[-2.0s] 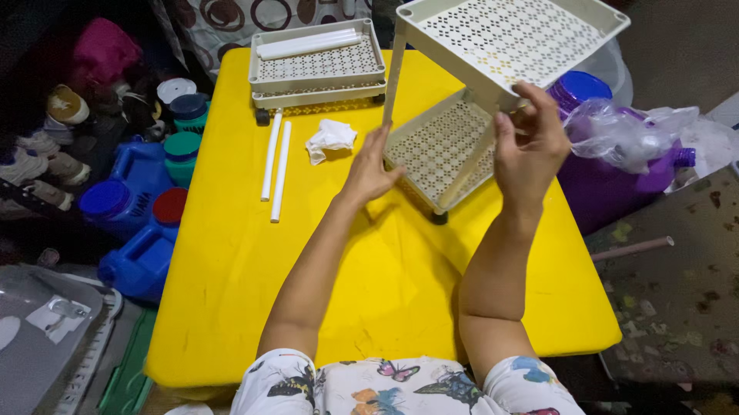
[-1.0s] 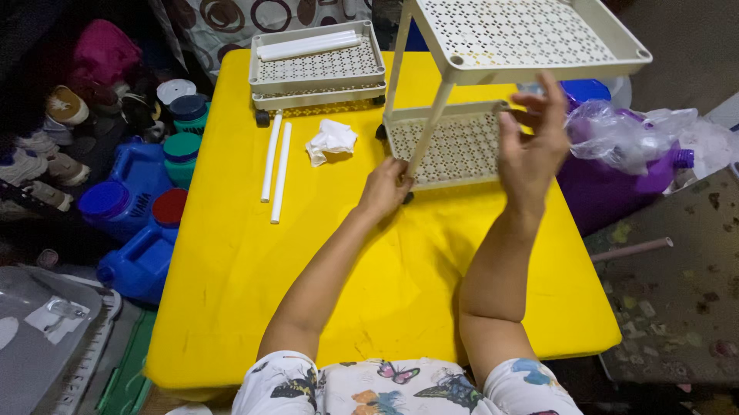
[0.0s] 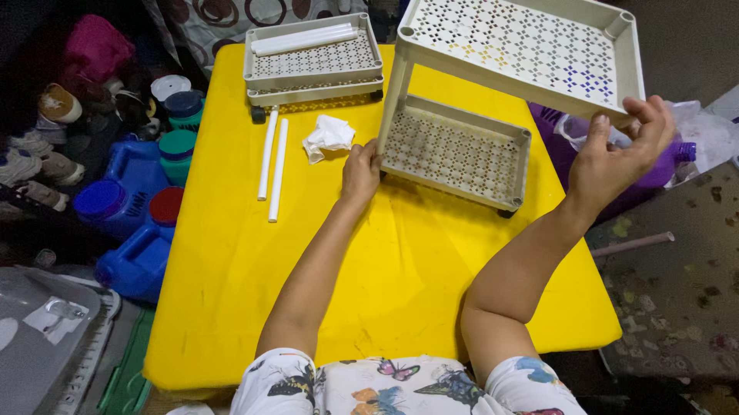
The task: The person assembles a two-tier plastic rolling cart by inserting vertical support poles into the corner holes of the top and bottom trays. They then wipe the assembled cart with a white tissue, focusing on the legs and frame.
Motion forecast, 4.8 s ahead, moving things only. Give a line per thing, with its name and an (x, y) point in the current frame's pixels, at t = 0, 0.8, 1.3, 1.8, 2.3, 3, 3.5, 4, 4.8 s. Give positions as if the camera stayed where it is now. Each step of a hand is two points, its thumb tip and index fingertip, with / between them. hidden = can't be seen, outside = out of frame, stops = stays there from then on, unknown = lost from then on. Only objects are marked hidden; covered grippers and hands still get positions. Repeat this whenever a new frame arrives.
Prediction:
two-tier beige plastic rolling cart: (485, 101) (470, 96) (488, 97) (450, 96) (443, 96) (441, 96) (443, 96) (444, 95) (447, 84)
white plastic support pole: (278, 169) (278, 169) (278, 169) (278, 169) (277, 164) (337, 109) (357, 115) (375, 119) (384, 122)
left hand: (380, 157)/(377, 138) (423, 196)/(413, 161) (432, 213)/(423, 179) (390, 183)/(378, 164) (278, 155)/(277, 155) (356, 138)/(346, 121) (365, 141)/(360, 120) (374, 146)/(373, 123) (379, 149)/(378, 124)
right hand: (599, 124)/(623, 108) (492, 111)/(502, 114) (479, 109)/(490, 104) (459, 113)/(473, 80) (456, 117)/(469, 84) (454, 113)/(467, 84) (455, 115)/(468, 83) (456, 113)/(469, 91) (447, 128)/(475, 79)

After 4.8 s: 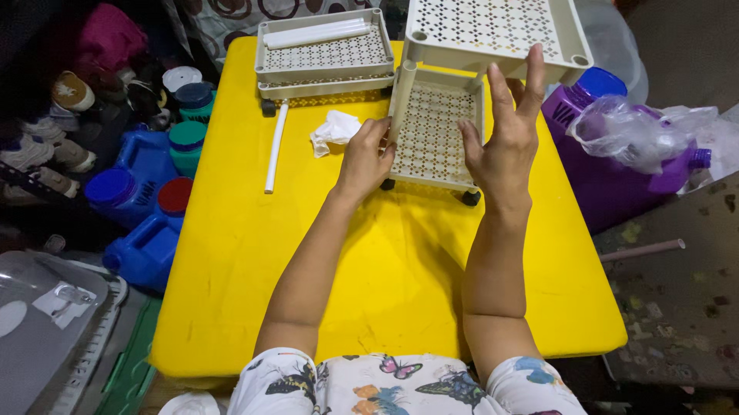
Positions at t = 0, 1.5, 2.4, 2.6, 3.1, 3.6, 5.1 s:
white plastic support pole: (398, 118) (401, 116) (407, 121) (407, 120) (407, 122) (399, 116) (561, 100)
white plastic support pole: (276, 148) (276, 148) (276, 148) (276, 148) (276, 148) (276, 148) (294, 129)
left hand: (391, 145)/(391, 120) (392, 148)/(391, 120) (400, 149)/(399, 125) (402, 155)/(399, 130) (398, 162)/(393, 140) (390, 160)/(386, 142) (294, 153)/(287, 135)
right hand: (461, 125)/(493, 75) (471, 122)/(495, 84) (427, 133)/(446, 76) (434, 131)/(465, 73) (548, 114)/(574, 80) (541, 123)/(557, 109) (450, 123)/(473, 72)

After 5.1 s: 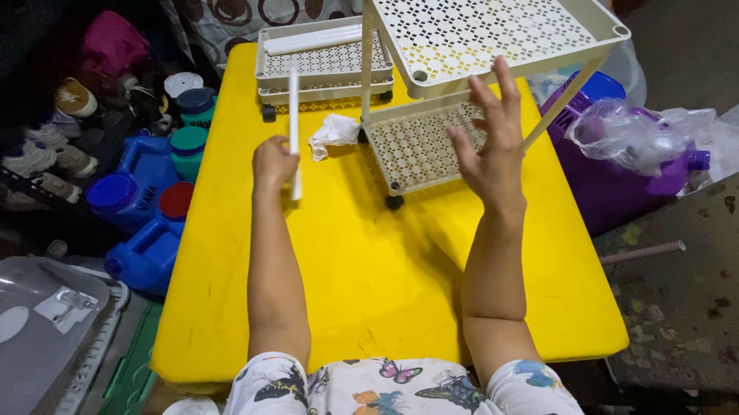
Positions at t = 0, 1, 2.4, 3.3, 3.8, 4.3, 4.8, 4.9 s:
white plastic support pole: (294, 134) (371, 128) (400, 130) (407, 130) stops
left hand: (294, 158)/(287, 140) (382, 162)/(385, 145) (409, 146)/(393, 96) (409, 144)/(400, 95) (409, 146)/(401, 99) (398, 142)/(388, 102) (319, 153)/(300, 132) (319, 154)/(298, 133)
right hand: (449, 127)/(471, 77) (447, 125)/(468, 77) (428, 139)/(455, 83) (450, 118)/(472, 78) (445, 125)/(454, 93) (440, 135)/(456, 99) (442, 151)/(445, 132) (440, 150)/(442, 131)

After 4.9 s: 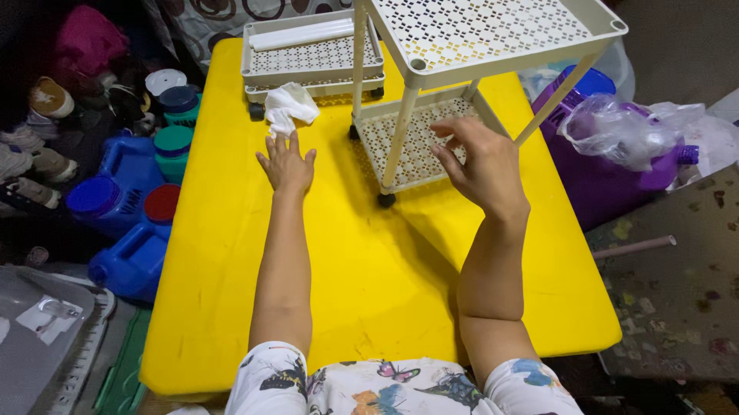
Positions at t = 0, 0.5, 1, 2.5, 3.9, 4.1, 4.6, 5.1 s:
two-tier beige plastic rolling cart: (464, 81) (464, 81) (464, 81) (464, 81) (464, 81) (461, 82) (458, 90) (444, 96)
white plastic support pole: (400, 136) (400, 136) (400, 136) (400, 136) (400, 136) (396, 139) (394, 140) (375, 153)
crumpled white tissue: (290, 106) (329, 95) (389, 157) (407, 132) (432, 131) (435, 127) (460, 110) (397, 114)
left hand: (313, 153)/(292, 132) (315, 115)/(310, 108) (381, 168)/(389, 162) (398, 147)/(392, 125) (392, 141)/(382, 117) (403, 152)/(395, 123) (399, 151)/(393, 120) (378, 162)/(377, 132)
right hand: (433, 149)/(435, 129) (425, 145)/(426, 131) (417, 159)/(397, 138) (423, 142)/(445, 112) (435, 126)/(444, 114) (439, 120)/(445, 113) (470, 115)/(474, 108) (411, 131)/(402, 113)

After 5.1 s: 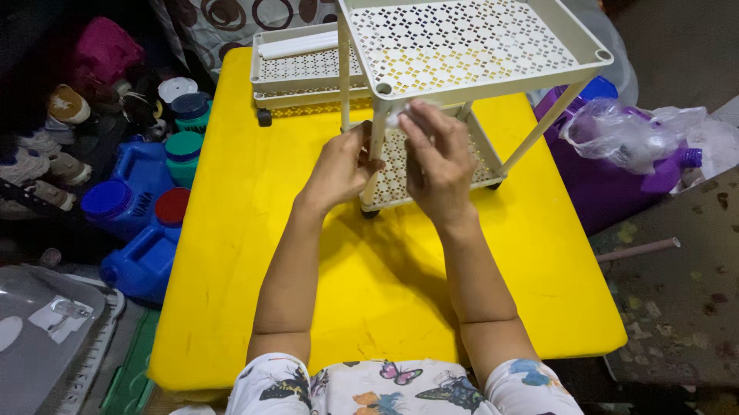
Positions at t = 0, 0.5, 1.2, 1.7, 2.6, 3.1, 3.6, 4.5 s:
two-tier beige plastic rolling cart: (445, 98) (439, 99) (438, 100) (439, 100) (441, 100) (441, 101) (438, 99) (429, 96)
white plastic support pole: (374, 154) (357, 156) (357, 157) (359, 157) (361, 158) stops
crumpled white tissue: (397, 116) (509, 93) (545, 88) (497, 96) (381, 128) (374, 119) (482, 96) (399, 113)
right hand: (412, 133)/(403, 116) (513, 102)/(519, 81) (539, 106)/(553, 77) (502, 107)/(506, 87) (396, 159)/(385, 136) (379, 162)/(376, 128) (481, 115)/(489, 90) (399, 149)/(393, 120)

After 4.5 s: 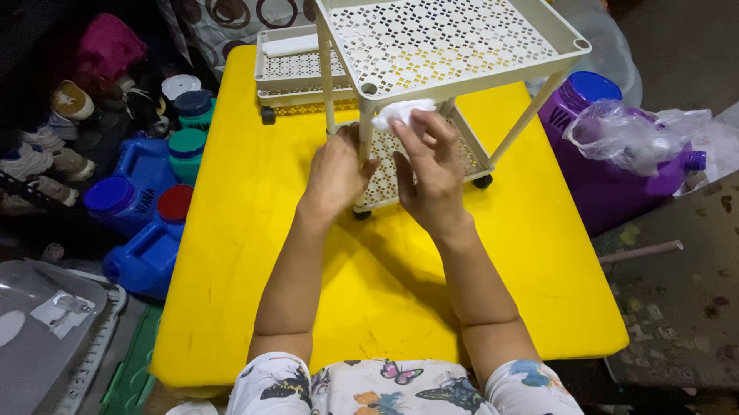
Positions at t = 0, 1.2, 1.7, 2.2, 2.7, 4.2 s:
two-tier beige plastic rolling cart: (430, 96) (425, 94) (430, 97) (428, 100) (425, 102) (451, 107)
white plastic support pole: (527, 120) (527, 120) (527, 120) (527, 120) (527, 120) (547, 154)
white plastic support pole: (365, 154) (361, 157) (370, 161) (370, 165) (366, 171) (358, 147)
crumpled white tissue: (400, 113) (520, 85) (396, 117) (472, 100) (539, 90) (601, 122)
left hand: (377, 164)/(366, 134) (372, 166)/(363, 139) (382, 172)/(375, 141) (379, 173)/(373, 152) (379, 183)/(376, 160) (371, 159)/(363, 134)
right hand: (400, 149)/(394, 119) (515, 104)/(528, 76) (406, 150)/(396, 120) (477, 112)/(478, 93) (533, 102)/(551, 78) (598, 115)/(595, 102)

